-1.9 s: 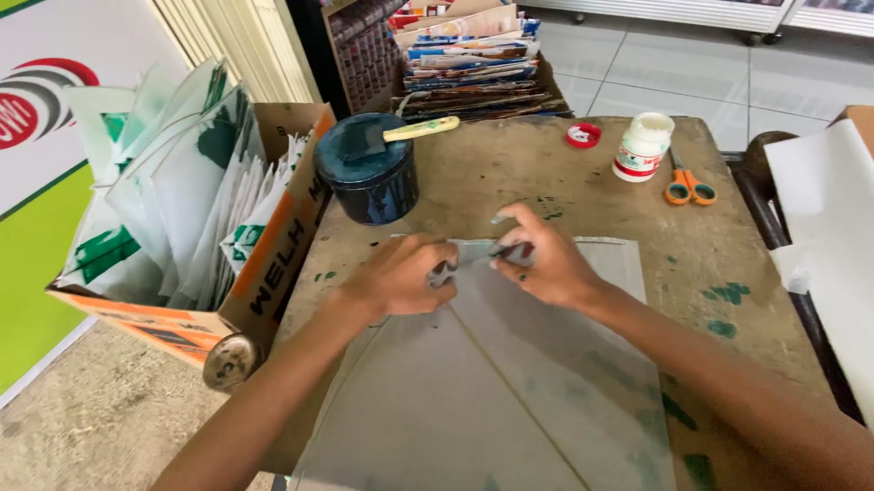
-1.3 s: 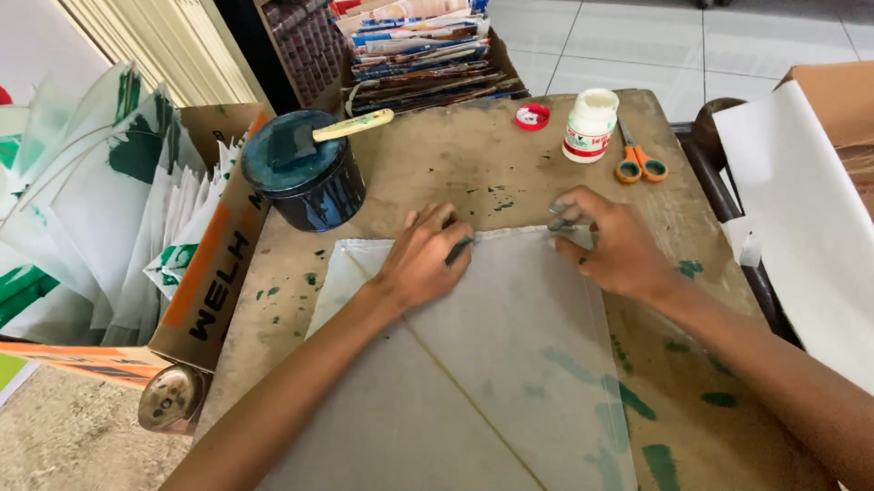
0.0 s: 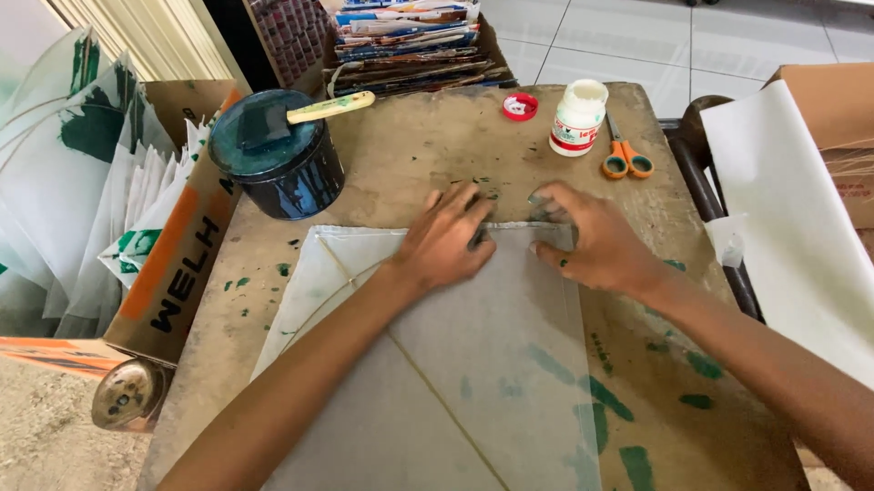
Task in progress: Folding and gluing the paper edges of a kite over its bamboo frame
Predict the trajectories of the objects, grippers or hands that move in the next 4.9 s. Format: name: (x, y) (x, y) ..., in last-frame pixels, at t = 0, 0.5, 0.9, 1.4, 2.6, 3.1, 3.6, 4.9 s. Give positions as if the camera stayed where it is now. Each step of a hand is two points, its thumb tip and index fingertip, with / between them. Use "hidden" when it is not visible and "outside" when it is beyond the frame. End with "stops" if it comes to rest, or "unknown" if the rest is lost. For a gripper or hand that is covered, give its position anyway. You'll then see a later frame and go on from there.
translucent white paper kite with bamboo frame: (437, 371) (434, 366) (433, 359) (435, 357) stops
left hand: (489, 236)/(489, 214) (487, 236)/(493, 217) (500, 236)/(505, 220) (507, 235)/(507, 223) (516, 230)/(512, 224) (515, 228)/(516, 224) (514, 233)/(512, 229) (531, 232)/(531, 223)
right hand: (531, 249)/(536, 194) (531, 249)/(527, 189) (530, 248)/(529, 185) (535, 229)/(532, 187) (536, 228)/(534, 192) (542, 243)/(536, 201) (555, 231)/(544, 194) (556, 231)/(548, 192)

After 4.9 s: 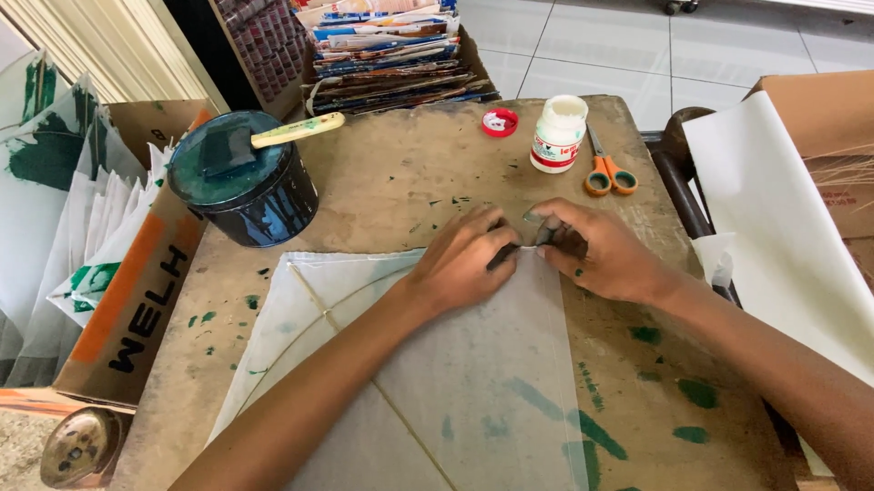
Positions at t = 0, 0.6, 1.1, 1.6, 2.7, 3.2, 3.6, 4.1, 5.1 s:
left hand: (514, 255)/(515, 244) (517, 251)/(516, 253) (517, 250)/(513, 254) (518, 249)/(513, 255) (515, 254)/(513, 258) (515, 255)/(513, 252) (477, 254)/(482, 248) (469, 259)/(472, 245) (471, 259)/(473, 247)
right hand: (540, 253)/(531, 212) (552, 257)/(532, 216) (557, 256)/(533, 211) (559, 261)/(532, 219) (563, 263)/(535, 212) (553, 260)/(530, 211) (531, 261)/(519, 213) (528, 258)/(517, 213) (529, 260)/(506, 223)

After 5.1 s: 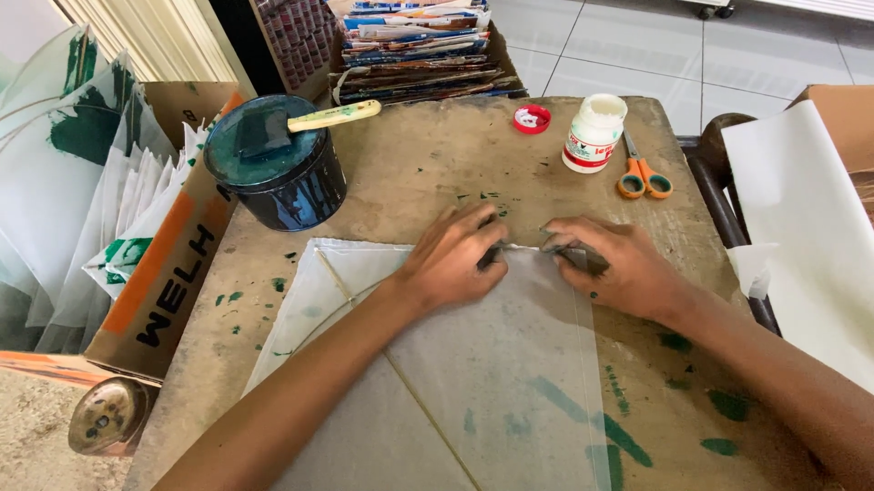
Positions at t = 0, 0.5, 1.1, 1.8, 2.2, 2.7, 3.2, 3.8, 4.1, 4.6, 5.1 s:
translucent white paper kite with bamboo frame: (438, 379) (438, 378) (437, 378) (440, 379) (438, 379) (440, 379) (440, 379) (436, 382) (424, 390) stops
left hand: (499, 255)/(502, 243) (524, 253)/(528, 249) (518, 256)/(523, 260) (523, 262)/(524, 265) (523, 262)/(531, 266) (523, 260)/(531, 263) (512, 250)/(541, 258) (490, 251)/(496, 237) (424, 229)/(413, 230) (412, 233)/(396, 251) (404, 265)/(405, 247)
right hand: (558, 260)/(538, 220) (561, 266)/(538, 217) (561, 267)/(534, 219) (593, 257)/(570, 207) (601, 269)/(564, 215) (598, 282)/(568, 215) (600, 271)/(566, 215) (595, 258)/(564, 214) (566, 261)/(568, 227) (503, 263)/(490, 226) (481, 256)/(461, 205)

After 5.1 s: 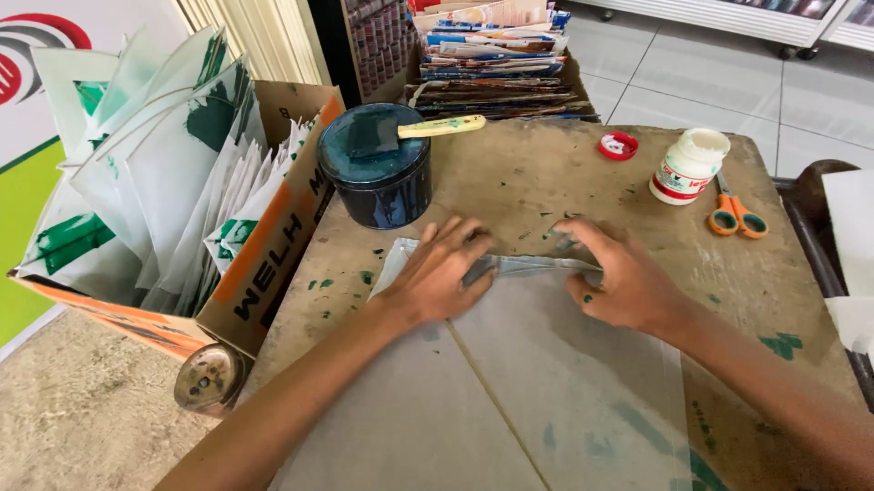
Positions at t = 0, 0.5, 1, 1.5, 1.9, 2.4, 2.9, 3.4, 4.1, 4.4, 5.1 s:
left hand: (491, 272)/(493, 255) (497, 272)/(509, 252) (500, 264)/(504, 258) (504, 268)/(509, 259) (499, 270)/(500, 262) (495, 273)/(492, 261) (492, 279)/(480, 262) (494, 269)/(482, 257) (490, 274)/(471, 257) (475, 274)/(453, 257) (452, 291)/(433, 248)
right hand: (568, 272)/(552, 221) (567, 277)/(554, 226) (557, 277)/(545, 225) (538, 277)/(526, 233) (540, 276)/(526, 234) (536, 275)/(520, 231) (533, 278)/(516, 240) (536, 263)/(532, 228) (531, 271)/(527, 234) (528, 270)/(518, 235) (510, 277)/(494, 238)

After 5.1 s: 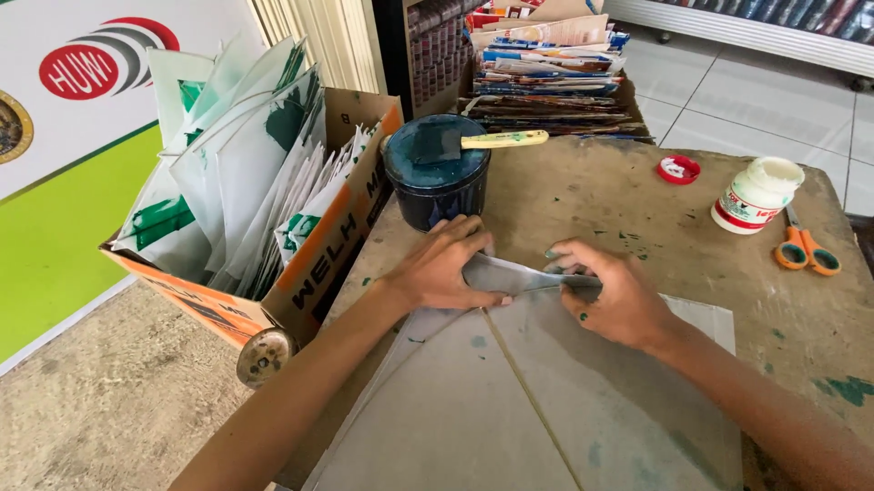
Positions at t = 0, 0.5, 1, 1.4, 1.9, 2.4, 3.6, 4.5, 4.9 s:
translucent white paper kite with bamboo frame: (535, 393) (537, 396) (536, 397) (534, 397) (534, 398) (536, 401) (547, 409) stops
left hand: (502, 301)/(486, 257) (501, 306)/(479, 258) (502, 305)/(480, 256) (503, 305)/(485, 263) (506, 301)/(501, 277) (552, 293)/(548, 269) (611, 287)/(623, 284) stops
right hand: (560, 293)/(547, 253) (561, 291)/(546, 252) (562, 290)/(551, 253) (570, 289)/(563, 252) (573, 291)/(567, 260) (617, 300)/(611, 257) (667, 313)/(666, 260) (681, 321)/(670, 268) (682, 323)/(672, 270)

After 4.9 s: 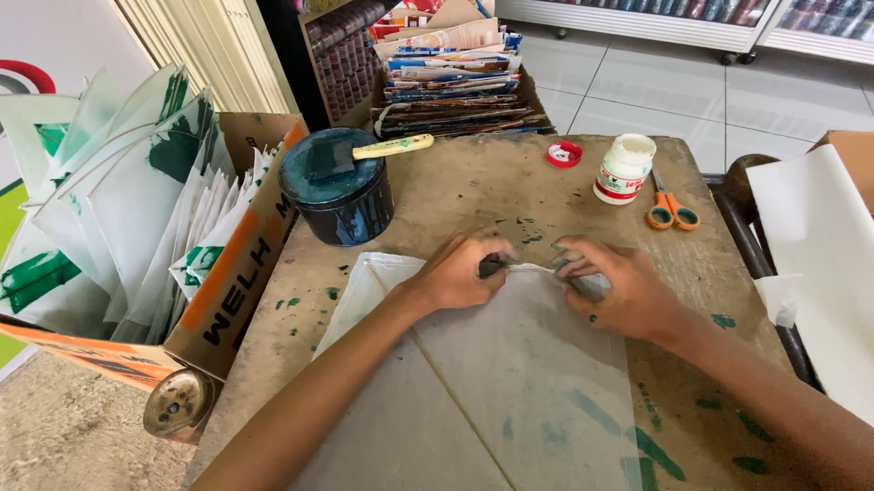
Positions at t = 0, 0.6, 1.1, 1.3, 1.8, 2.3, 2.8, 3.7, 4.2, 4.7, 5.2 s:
translucent white paper kite with bamboo frame: (466, 394) (465, 394) (466, 397) (463, 395) (469, 392) (471, 393) (480, 399) (481, 404) (477, 409) (479, 413) (492, 468)
left hand: (503, 270)/(515, 261) (503, 272)/(514, 260) (543, 297)/(550, 287) (573, 279)/(569, 279) (579, 273)/(570, 276) (583, 269)/(572, 277) (594, 275)/(589, 272) (610, 344)/(658, 356) (626, 354)/(650, 382) (631, 366)/(636, 393) (633, 327)/(641, 363)
right hand: (572, 292)/(555, 245) (571, 290)/(549, 246) (609, 276)/(589, 231) (625, 277)/(606, 231) (624, 278)/(611, 230) (628, 281)/(608, 240) (629, 297)/(607, 259) (628, 286)/(623, 263) (625, 286)/(620, 262) (614, 302)/(618, 259) (604, 280)/(620, 225)

